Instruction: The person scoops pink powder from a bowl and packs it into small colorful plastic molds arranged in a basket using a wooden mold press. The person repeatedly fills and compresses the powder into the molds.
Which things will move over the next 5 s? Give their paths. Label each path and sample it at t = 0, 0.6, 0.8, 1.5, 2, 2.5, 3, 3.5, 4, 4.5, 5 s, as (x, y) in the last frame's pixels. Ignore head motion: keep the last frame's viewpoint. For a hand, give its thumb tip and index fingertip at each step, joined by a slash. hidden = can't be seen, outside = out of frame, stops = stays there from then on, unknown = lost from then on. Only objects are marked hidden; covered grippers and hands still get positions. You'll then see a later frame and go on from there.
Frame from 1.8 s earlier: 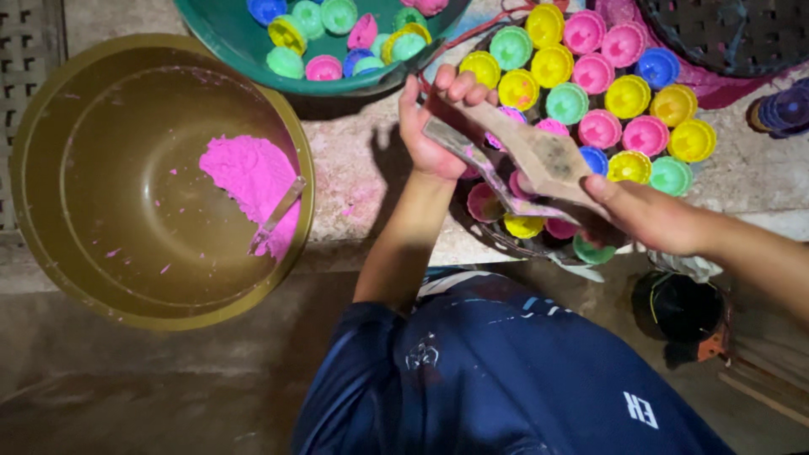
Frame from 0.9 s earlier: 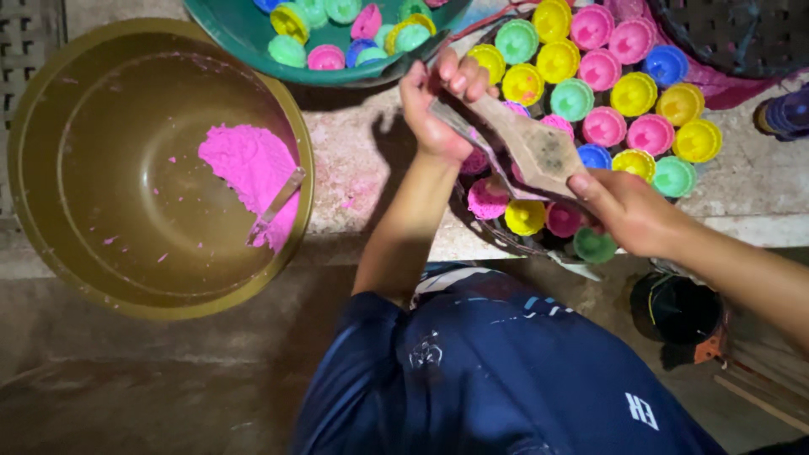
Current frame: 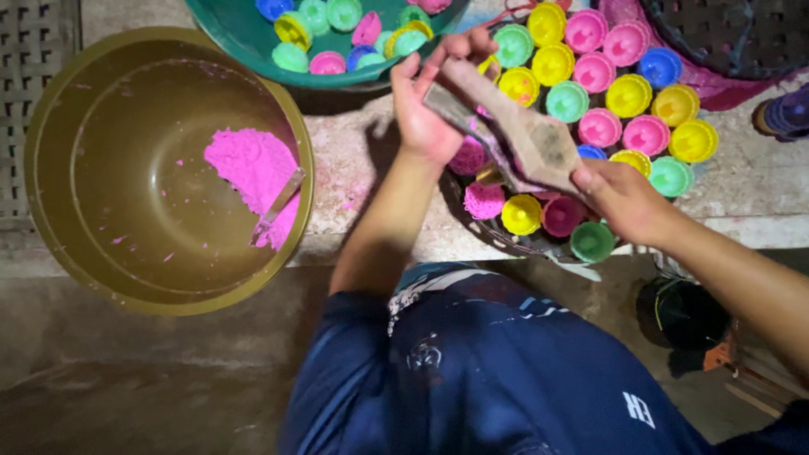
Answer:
wooden mold press: (528, 152) (578, 153) (566, 164) (576, 137) (578, 132) (601, 126) (522, 243) outside (89, 375) (107, 313) (84, 317)
flat scooping stick: (279, 205) (279, 205) (279, 205) (279, 205) (279, 205) (279, 205) (279, 205) (279, 205) (275, 190) (271, 176) (267, 160)
left hand: (417, 60)/(458, 63) (477, 158)/(484, 127) (477, 59)/(505, 69) (484, 53)/(500, 81) (493, 41)/(512, 63) (528, 116)/(533, 113) (557, 251)/(582, 217) (355, 438)/(369, 387) (138, 404)/(166, 350) (147, 289)/(108, 288) (110, 288)/(96, 288)
right hand: (578, 172)/(562, 183) (634, 176)/(613, 207) (626, 174)/(614, 225) (612, 156)/(616, 170) (621, 152)/(625, 166) (649, 154)/(645, 179) (608, 283)/(620, 218) outside/(448, 388) (117, 231)/(70, 244) (242, 184)/(208, 180) (253, 175)/(223, 175)

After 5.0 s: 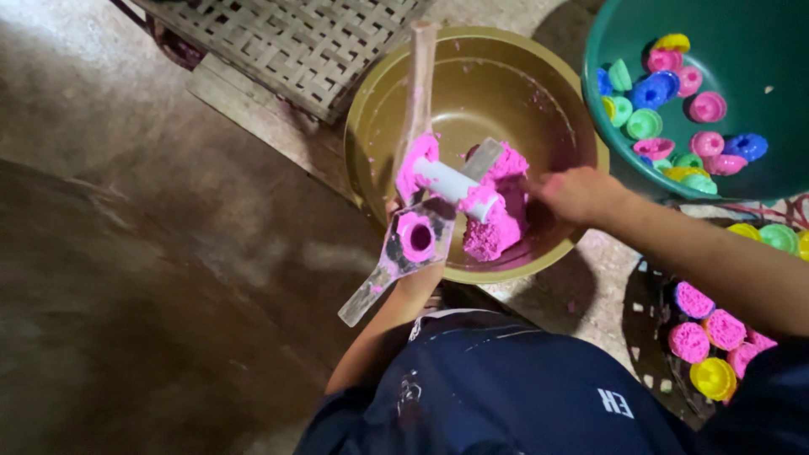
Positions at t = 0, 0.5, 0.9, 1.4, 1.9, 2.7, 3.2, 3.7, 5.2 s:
wooden mold press: (417, 215) (411, 190) (477, 211) (482, 203) (478, 200) (413, 163) (429, 143) (397, 113) outside
flat scooping stick: (518, 192) (559, 229) (503, 219) (501, 221) (501, 211) (507, 173) (496, 186) (504, 219) (633, 202)
left hand: (451, 210)/(447, 203) (450, 197)/(433, 180) (494, 232)/(494, 186) (482, 231)/(494, 177) (483, 216)/(486, 162) (451, 183)/(435, 149) (453, 163)/(437, 122) (426, 142)/(406, 111) outside
right hand: (556, 204)/(527, 187) (595, 238)/(566, 228) (541, 237)/(534, 221) (547, 234)/(543, 225) (543, 230)/(533, 215) (585, 236)/(572, 202) (532, 225)/(522, 195) (533, 242)/(522, 222) outside

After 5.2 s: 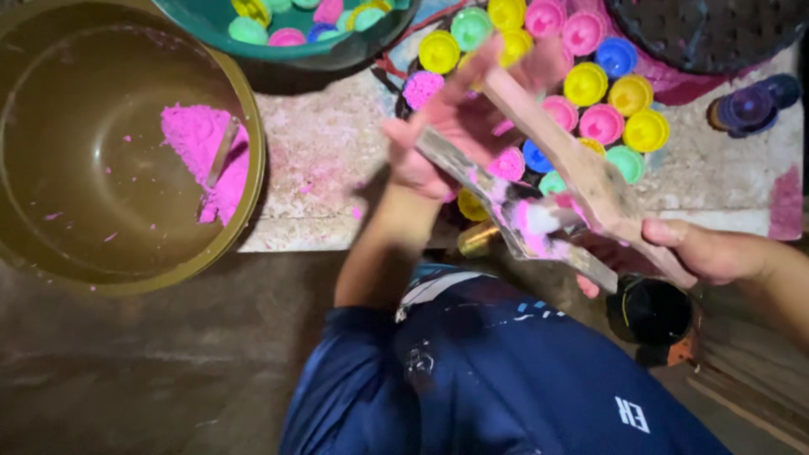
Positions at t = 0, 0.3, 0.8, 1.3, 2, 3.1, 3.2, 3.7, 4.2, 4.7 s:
wooden mold press: (562, 209) (551, 186) (533, 169) (532, 167) (536, 165) (576, 148) (573, 140) (549, 138) (565, 132) (584, 118)
left hand: (392, 138)/(498, 36) (430, 98)/(464, 82) (419, 79)/(440, 80) (422, 72)/(445, 75) (432, 54)/(456, 59) (474, 27)/(516, 46) (474, 25)/(501, 54) (456, 22)/(479, 56) (471, 13)/(495, 43) (509, 129)/(517, 103)
right hand: (659, 225)/(575, 237) (621, 198)/(587, 235) (581, 196)/(574, 227) (584, 191)/(574, 223) (588, 186)/(581, 225) (632, 164)/(597, 202) (628, 155)/(612, 203) (593, 157)/(591, 205) (607, 150)/(605, 193) (633, 154)/(617, 192)

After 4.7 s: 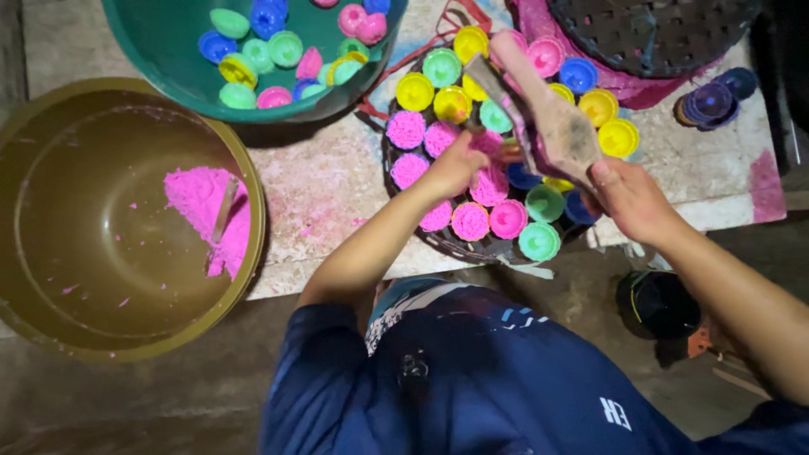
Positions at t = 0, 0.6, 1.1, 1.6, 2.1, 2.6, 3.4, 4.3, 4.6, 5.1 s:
wooden mold press: (551, 136) (565, 150) (555, 138) (557, 135) (557, 127) (575, 120) (568, 185) outside outside outside
left hand: (484, 153)/(489, 127) (484, 51)/(498, 65) (472, 58)/(478, 81) (484, 60)/(485, 80) (487, 51)/(488, 70) (491, 114)/(503, 124) (540, 288)/(549, 214) outside outside outside/(51, 419)
right hand: (600, 165)/(593, 201) (615, 153)/(602, 205) (594, 147)/(603, 181) (598, 145)/(606, 173) (602, 138)/(608, 165) (622, 144)/(615, 183) (605, 210)/(564, 273) outside/(106, 444) outside outside

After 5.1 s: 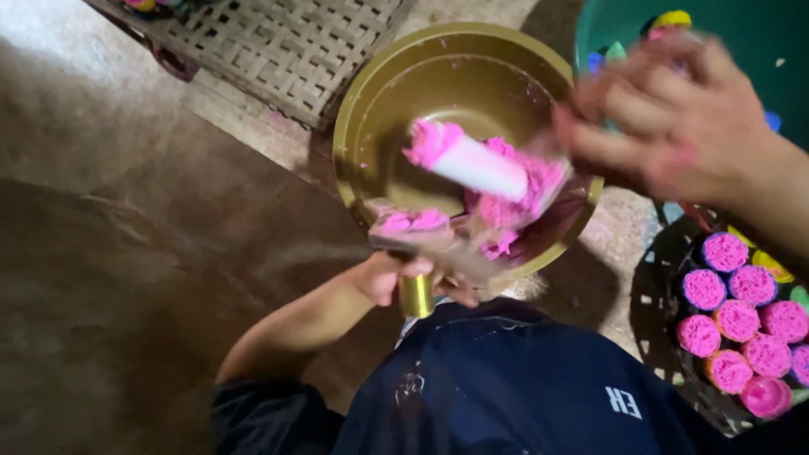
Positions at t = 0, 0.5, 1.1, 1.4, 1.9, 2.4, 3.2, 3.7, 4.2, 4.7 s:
wooden mold press: (449, 221) (388, 222) (397, 207) (397, 200) (470, 204) (468, 198) (414, 145) (424, 157) (456, 209) (467, 206)
flat scooping stick: hidden hidden hidden hidden (510, 199) (505, 208) (478, 217) (487, 211) (488, 228) (476, 221)
left hand: (417, 267)/(447, 249) (423, 214)/(390, 197) (427, 205)/(393, 184) (427, 209)/(402, 184) (477, 221)/(470, 176) (472, 221)/(467, 173) (439, 165)/(415, 128) (447, 181)/(407, 123) (460, 224)/(461, 193) (458, 219)/(470, 178)
right hand: (601, 143)/(584, 131) (513, 199)/(509, 194) (522, 224)/(527, 226) (525, 263)/(522, 258) (583, 218)/(558, 204) (581, 237)/(555, 209) (519, 243)/(506, 214) (532, 231)/(519, 208) (544, 253)/(531, 234) (518, 236)/(512, 225)

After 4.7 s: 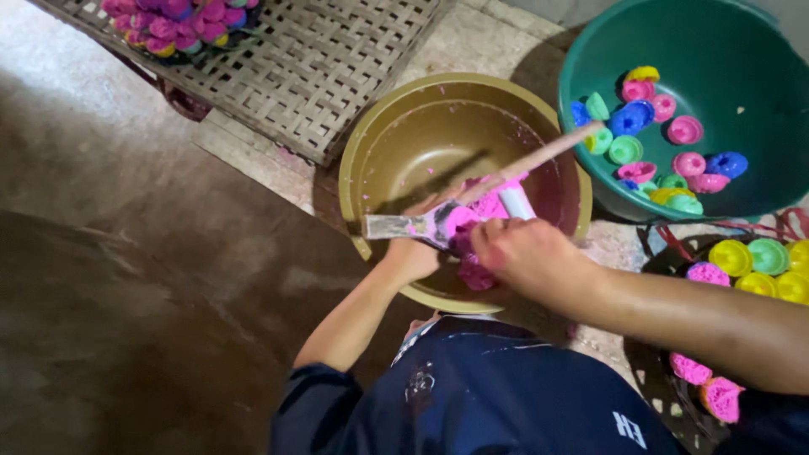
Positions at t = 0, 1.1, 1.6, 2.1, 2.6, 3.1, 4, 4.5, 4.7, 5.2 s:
wooden mold press: (460, 215) (406, 156) (411, 157) (432, 142) (389, 155) (715, 338) outside outside outside outside
flat scooping stick: (470, 231) (502, 181) (508, 132) (477, 178) (479, 225) (463, 214) stops
left hand: (451, 227)/(462, 187) (394, 172)/(402, 161) (419, 209)/(424, 189) (448, 191)/(448, 183) (410, 210)/(417, 196) (635, 362)/(648, 325) outside outside outside (639, 352)/(624, 302)
right hand: (507, 242)/(501, 232) (523, 210)/(509, 181) (544, 163)/(533, 136) (481, 190)/(480, 168) (508, 224)/(510, 183) (802, 382)/outside outside outside outside outside

